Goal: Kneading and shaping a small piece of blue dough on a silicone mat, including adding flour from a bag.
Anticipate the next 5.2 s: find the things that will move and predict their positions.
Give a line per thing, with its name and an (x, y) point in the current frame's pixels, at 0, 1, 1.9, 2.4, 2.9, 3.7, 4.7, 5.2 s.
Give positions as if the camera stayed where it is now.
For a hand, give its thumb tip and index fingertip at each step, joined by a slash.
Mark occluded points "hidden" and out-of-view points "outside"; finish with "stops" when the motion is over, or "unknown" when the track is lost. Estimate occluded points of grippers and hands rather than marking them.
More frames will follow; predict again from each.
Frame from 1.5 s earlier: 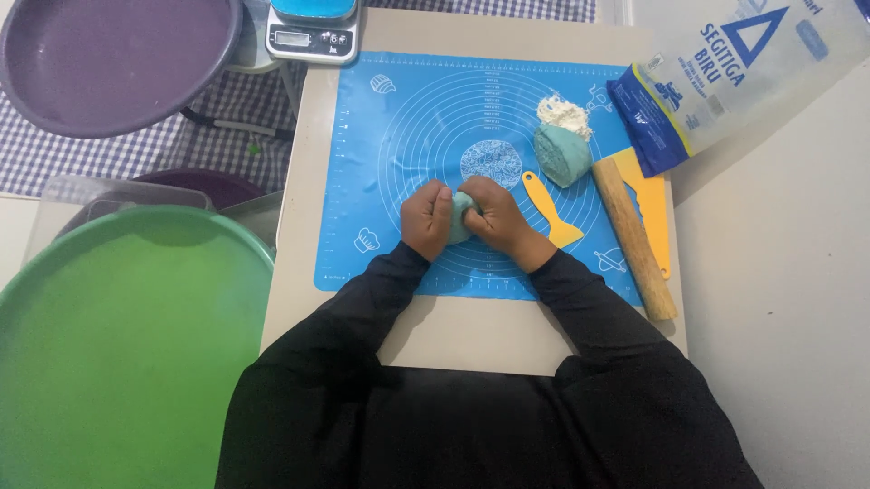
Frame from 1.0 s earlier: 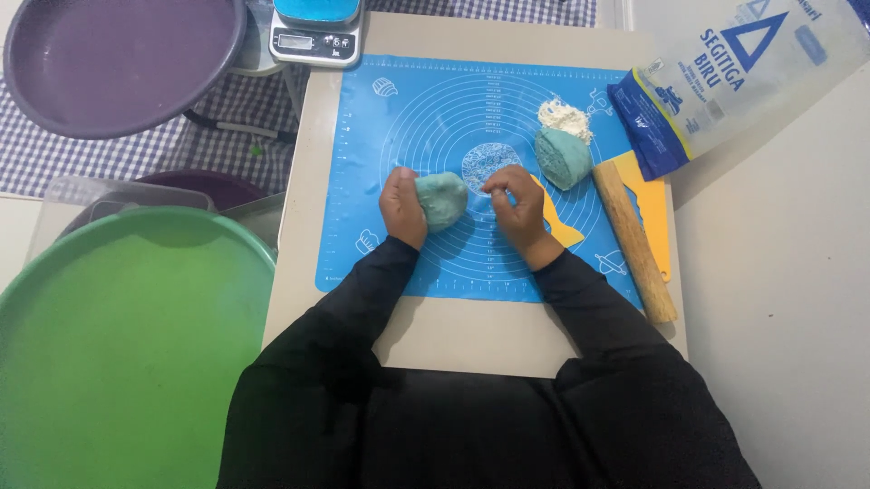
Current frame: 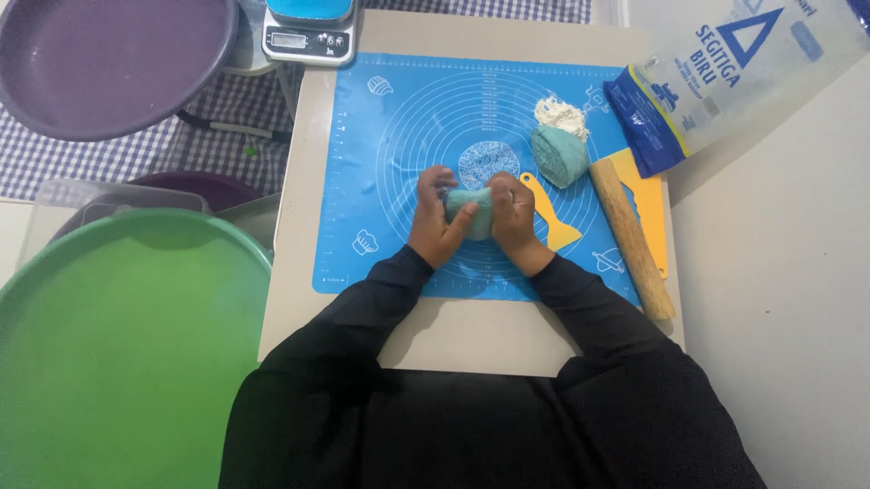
small blue dough piece: (469, 213) (452, 197) (489, 203) (480, 206) (477, 209) (469, 195) (472, 209) (470, 217)
left hand: (473, 204)/(448, 172) (450, 185)/(445, 191) (489, 222)/(485, 174) (479, 227)/(472, 198) (478, 230)/(473, 195) (466, 195)/(454, 178) (469, 208)/(461, 192) (463, 199)/(460, 217)
right hand: (502, 179)/(487, 197) (478, 189)/(474, 168) (503, 169)/(492, 180) (475, 212)/(489, 174) (459, 206)/(471, 189) (523, 198)/(482, 151) (466, 231)/(479, 190) (479, 236)/(493, 177)

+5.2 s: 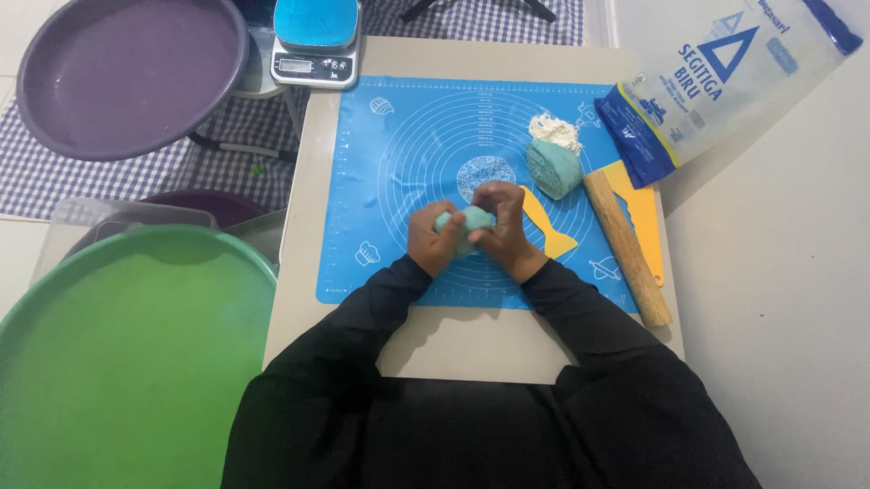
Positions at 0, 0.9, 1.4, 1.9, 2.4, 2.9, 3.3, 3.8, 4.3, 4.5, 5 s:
small blue dough piece: (466, 225) (462, 223) (466, 225) (448, 210) (469, 213) (489, 209) (477, 201) (460, 209) (471, 219) (480, 212) (468, 211)
left hand: (459, 208)/(457, 226) (476, 226)/(445, 197) (475, 222)/(469, 214) (429, 183)/(435, 201) (481, 222)/(463, 193) (492, 243)/(494, 194) (486, 231)/(472, 179) (465, 203)/(455, 206) (481, 216)/(472, 213) (489, 226)/(458, 178) (478, 212)/(464, 189)
right hand: (474, 243)/(488, 188) (483, 193)/(482, 215) (479, 232)/(475, 220) (475, 226)/(470, 186) (485, 185)/(477, 206) (508, 174)/(494, 185) (515, 176)/(493, 165) (461, 233)/(461, 186) (494, 187)/(486, 198) (514, 179)/(500, 191) (497, 198)/(476, 183)

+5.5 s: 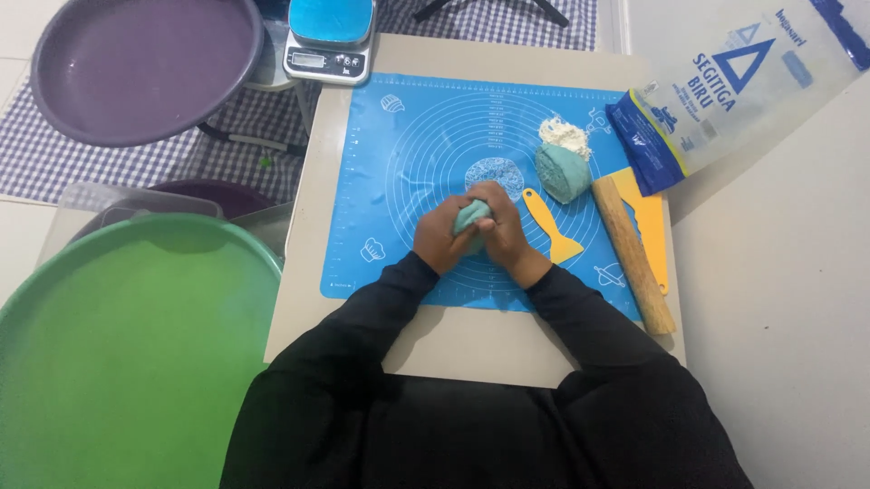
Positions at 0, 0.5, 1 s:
small blue dough piece: (472, 221) (491, 230) (485, 221)
left hand: (482, 220)/(473, 203) (510, 251)/(505, 195) (486, 244)/(480, 208)
right hand: (489, 227)/(464, 193) (503, 190)/(495, 208) (486, 202)/(493, 174)

